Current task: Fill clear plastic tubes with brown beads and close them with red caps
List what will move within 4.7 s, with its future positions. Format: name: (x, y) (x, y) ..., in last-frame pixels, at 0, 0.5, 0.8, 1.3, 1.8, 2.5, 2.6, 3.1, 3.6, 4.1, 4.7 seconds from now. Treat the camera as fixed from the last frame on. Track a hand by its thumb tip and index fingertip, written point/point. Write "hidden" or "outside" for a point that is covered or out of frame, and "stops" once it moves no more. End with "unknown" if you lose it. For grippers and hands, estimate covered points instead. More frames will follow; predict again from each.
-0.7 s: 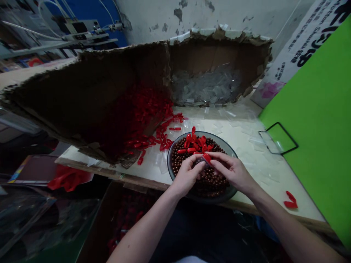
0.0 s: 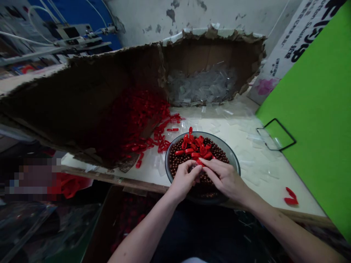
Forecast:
clear plastic tube: (197, 169) (204, 169) (212, 179) (217, 181) (215, 179) (217, 200) (217, 195) (222, 169) (211, 161) (162, 164) hidden
red flip cap: (201, 163) (212, 162) (221, 170) (227, 180) (228, 179) (227, 199) (228, 194) (230, 164) (224, 159) (171, 160) hidden
left hand: (203, 165)/(203, 169) (207, 157)/(209, 163) (217, 168)/(218, 173) (227, 178)/(228, 187) (226, 175)/(225, 181) (229, 201)/(233, 207) (229, 195)/(231, 200) (221, 160)/(231, 162) (213, 170)/(213, 143) (169, 171)/(159, 151) (128, 193)/(111, 187)
right hand: (205, 169)/(197, 160) (233, 150)/(218, 141) (238, 129)/(218, 126) (235, 138)/(213, 133) (235, 134)/(213, 138) (219, 161)/(200, 163) (221, 154)/(201, 157) (237, 129)/(223, 132) (224, 164)/(215, 148) (238, 158)/(231, 149) (238, 161)/(237, 155)

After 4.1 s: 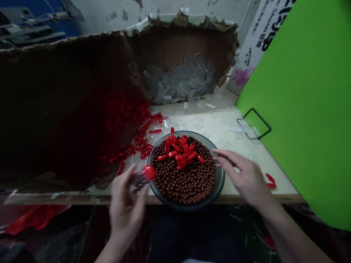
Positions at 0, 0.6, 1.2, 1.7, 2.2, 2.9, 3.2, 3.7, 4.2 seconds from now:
clear plastic tube: hidden hidden (220, 160) (189, 173) (183, 172) (183, 169) (183, 173) (167, 162) (165, 159)
left hand: (148, 186)/(133, 166) (109, 214)/(87, 212) (189, 183)/(176, 161) (176, 171)/(177, 157) (167, 161)/(173, 154) (180, 179)/(184, 161) (178, 178)/(184, 168) (168, 164)/(169, 159) (166, 161)/(166, 156)
right hand: (220, 160)/(213, 150) (223, 156)/(221, 150) (218, 165)/(213, 155) (194, 176)/(191, 179) (183, 180)/(183, 173) (186, 175)/(183, 161) (190, 178)/(184, 162) (204, 158)/(200, 158) (194, 164)/(192, 161)

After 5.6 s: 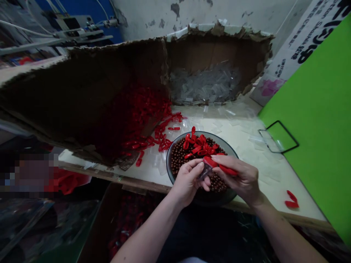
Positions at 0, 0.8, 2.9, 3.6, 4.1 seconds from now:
clear plastic tube: (206, 170) (210, 168) (146, 182) hidden hidden
red flip cap: (214, 164) (217, 166) (151, 171) hidden hidden
clear plastic tube: hidden hidden hidden (212, 166) (213, 173)
left hand: (206, 163)/(210, 162) (211, 162)/(214, 162) (151, 180)/(147, 166) (176, 173)/(176, 157) (195, 175)/(194, 167)

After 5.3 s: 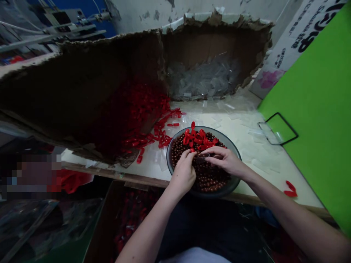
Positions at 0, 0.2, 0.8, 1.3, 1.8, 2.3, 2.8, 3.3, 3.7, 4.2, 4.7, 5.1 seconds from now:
clear plastic tube: (202, 156) (204, 158) (207, 155) (207, 157) (209, 158) (211, 159) (210, 161) (210, 167) (213, 174) (217, 175) (225, 173) (212, 169)
red flip cap: hidden hidden hidden (216, 149) (220, 155) (218, 154) (215, 154) (214, 161) (220, 170) (224, 172) (232, 167) (226, 168)
left hand: (189, 166)/(199, 153) (197, 165)/(205, 153) (210, 164)/(209, 153) (211, 167)/(208, 154) (213, 159)/(211, 159) (213, 161)/(214, 159) (213, 161)/(214, 161) (214, 163)/(215, 168) (222, 171)/(219, 179) (229, 175)/(224, 182) (227, 164)/(235, 163) (224, 176)/(216, 148)
right hand: (206, 160)/(201, 155) (210, 158)/(204, 152) (218, 156)/(212, 150) (216, 151)/(213, 150) (226, 156)/(216, 148) (224, 154)/(215, 148) (218, 159)/(211, 147) (218, 169)/(209, 154) (217, 146)/(201, 149) (227, 135)/(203, 139) (275, 143)/(258, 144) (239, 162)/(236, 153)

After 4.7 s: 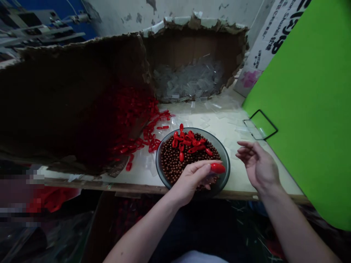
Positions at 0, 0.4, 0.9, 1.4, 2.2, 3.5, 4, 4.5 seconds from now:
clear plastic tube: (211, 174) (199, 172) (101, 211) hidden hidden hidden hidden hidden
red flip cap: (218, 168) (211, 170) (108, 206) hidden hidden hidden hidden hidden
clear plastic tube: hidden hidden hidden (227, 150) (207, 163) (199, 164) (192, 159) (195, 159)
left hand: (212, 165)/(221, 163) (210, 178)/(201, 150) (113, 204)/(106, 204) (119, 200)/(113, 197) (178, 168)/(181, 161) (179, 169)/(184, 161) (178, 169)/(183, 160) (193, 166)/(196, 156)
right hand: (256, 141)/(242, 142) (228, 160)/(224, 152) (232, 159)/(230, 153) (225, 153)/(225, 147) (211, 163)/(209, 166) (203, 163)/(201, 165) (192, 167)/(193, 161) (195, 167)/(194, 159)

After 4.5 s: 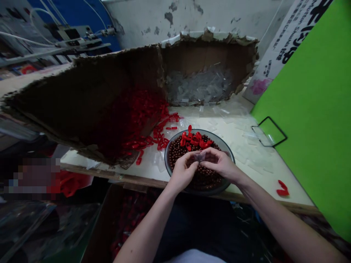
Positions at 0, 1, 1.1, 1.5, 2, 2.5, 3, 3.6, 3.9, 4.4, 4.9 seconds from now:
clear plastic tube: (201, 156) (198, 158) (198, 157) (196, 156) (194, 153) (196, 156) (192, 155) (193, 154) (196, 156) (196, 158) (191, 158)
red flip cap: hidden hidden hidden hidden hidden hidden (212, 151) (210, 146) (206, 148) (200, 151) (195, 152)
left hand: (199, 162)/(203, 153) (191, 151)/(200, 157) (190, 150)/(200, 157) (198, 155)/(198, 155) (190, 150)/(195, 152) (202, 159)/(202, 156) (194, 155)/(193, 153) (195, 155)/(194, 154) (197, 157)/(199, 153) stops
right hand: (201, 163)/(200, 156) (202, 163)/(201, 156) (201, 163)/(200, 156) (204, 163)/(201, 161) (204, 168)/(200, 167) (199, 150)/(196, 145) (216, 152)/(216, 149) (218, 151)/(214, 149) (213, 150)/(209, 145) (205, 156)/(201, 150) (201, 159)/(196, 149)

